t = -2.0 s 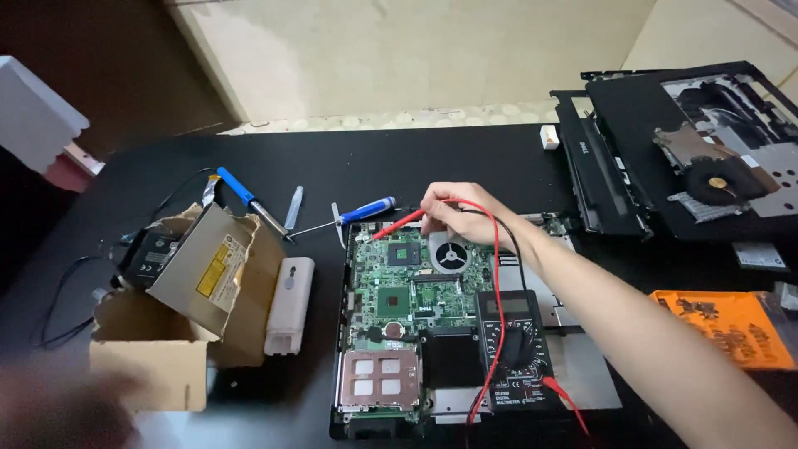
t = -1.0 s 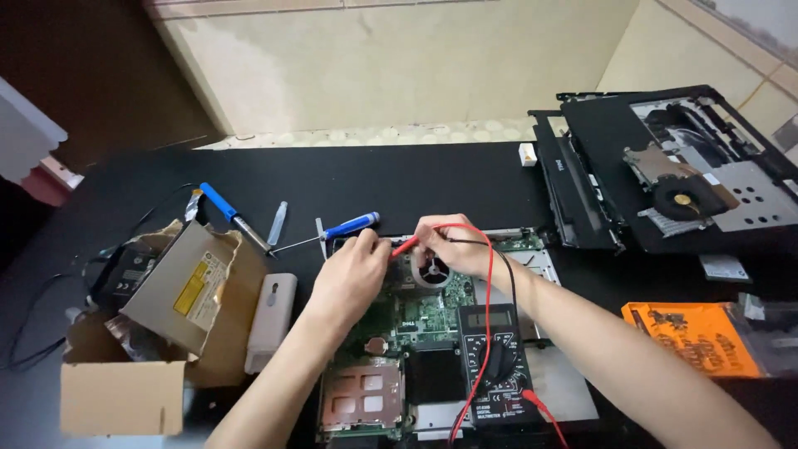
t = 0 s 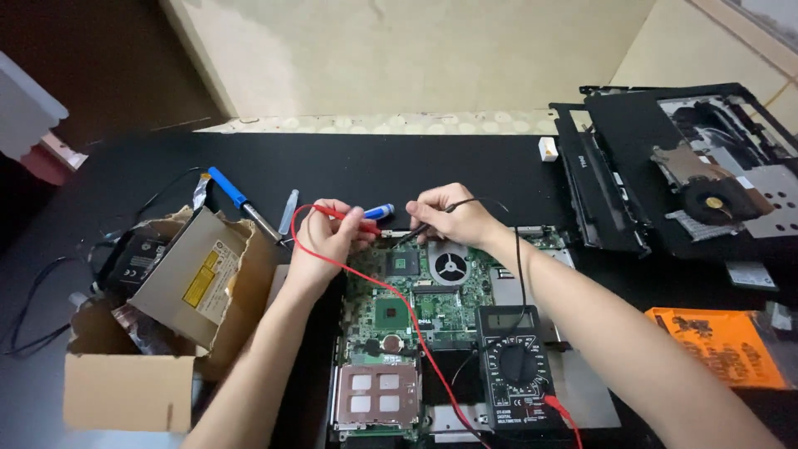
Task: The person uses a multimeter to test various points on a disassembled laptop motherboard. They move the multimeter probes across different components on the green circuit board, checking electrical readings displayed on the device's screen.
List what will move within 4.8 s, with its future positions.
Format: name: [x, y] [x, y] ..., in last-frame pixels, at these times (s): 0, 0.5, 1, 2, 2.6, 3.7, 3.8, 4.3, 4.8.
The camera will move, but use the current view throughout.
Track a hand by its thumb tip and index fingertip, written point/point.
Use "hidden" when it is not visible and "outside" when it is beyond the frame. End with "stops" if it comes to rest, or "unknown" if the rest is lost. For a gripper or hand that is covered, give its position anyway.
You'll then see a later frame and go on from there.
red multimeter probe: [348, 220] [356, 220] [362, 227] [362, 227] [355, 214] [460, 313] [456, 314] [390, 239] [350, 223]
black multimeter probe: [418, 231] [430, 226] [428, 225] [421, 227] [430, 221] [425, 215] [424, 216] [427, 214] [422, 219]
left hand: [367, 211]/[358, 213] [361, 205]/[360, 218] [366, 215]/[356, 219] [373, 218]/[358, 223] [369, 209]/[364, 213] [461, 351]/[455, 331] [453, 343]/[452, 332] [418, 254]/[419, 269] [339, 183]/[351, 214]
right hand: [404, 205]/[408, 231] [409, 227]/[424, 228] [409, 226]/[421, 229] [410, 222]/[424, 225] [410, 221]/[424, 224] [410, 218]/[403, 219] [410, 218]/[403, 218] [405, 227]/[402, 216] [403, 232]/[399, 224]

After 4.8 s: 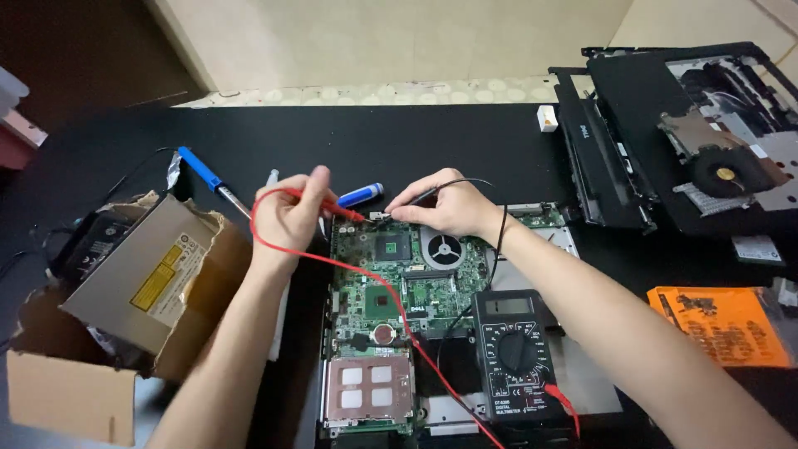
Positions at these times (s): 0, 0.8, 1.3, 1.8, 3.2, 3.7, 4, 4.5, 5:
left hand: [319, 165]/[335, 199] [358, 212]/[339, 204] [347, 205]/[342, 185] [351, 206]/[346, 192] [352, 202]/[351, 201] stops

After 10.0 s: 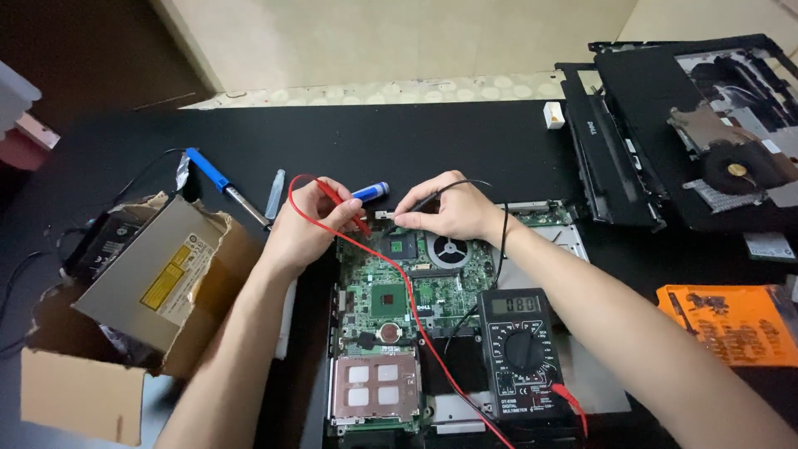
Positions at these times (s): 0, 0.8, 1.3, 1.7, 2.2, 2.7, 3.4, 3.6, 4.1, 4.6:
red multimeter probe: [343, 207] [344, 206] [343, 208] [345, 206] [345, 206] [344, 205] [351, 214] [366, 213] [354, 216] [332, 219]
black multimeter probe: [416, 207] [418, 207] [415, 208] [417, 206] [415, 207] [423, 241] [474, 279] [461, 261] [465, 274] [459, 261]
left hand: [363, 202]/[357, 202] [364, 201]/[356, 202] [364, 201]/[358, 202] [362, 197]/[355, 202] [366, 197]/[356, 201] [364, 198]/[357, 201] [377, 216]/[368, 216] [379, 216]/[380, 221] [368, 202]/[380, 221] [353, 207]/[373, 210]
right hand: [399, 220]/[395, 216] [398, 220]/[396, 216] [399, 220]/[395, 216] [398, 217]/[394, 214] [398, 218]/[396, 213] [412, 248]/[401, 244] [473, 349]/[466, 289] [470, 347]/[462, 282] [473, 342]/[463, 283] [467, 275]/[457, 264]

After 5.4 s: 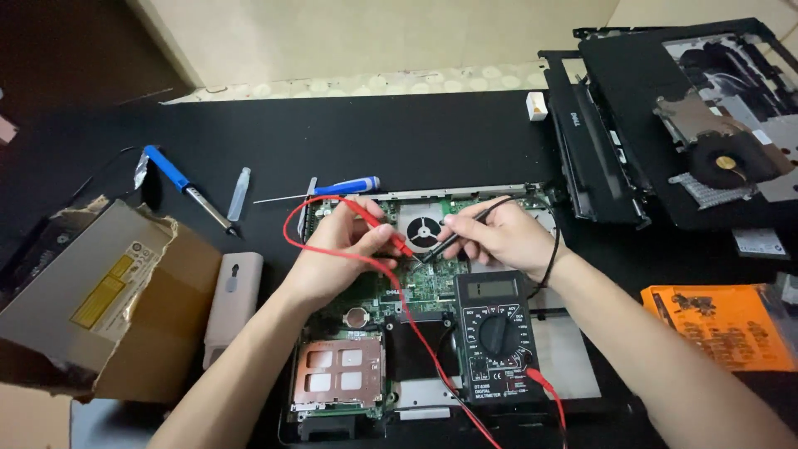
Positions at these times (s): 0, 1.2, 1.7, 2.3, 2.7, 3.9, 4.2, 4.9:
left hand: [389, 225]/[385, 216] [395, 228]/[394, 220] [398, 229]/[396, 223] [400, 232]/[398, 225] stops

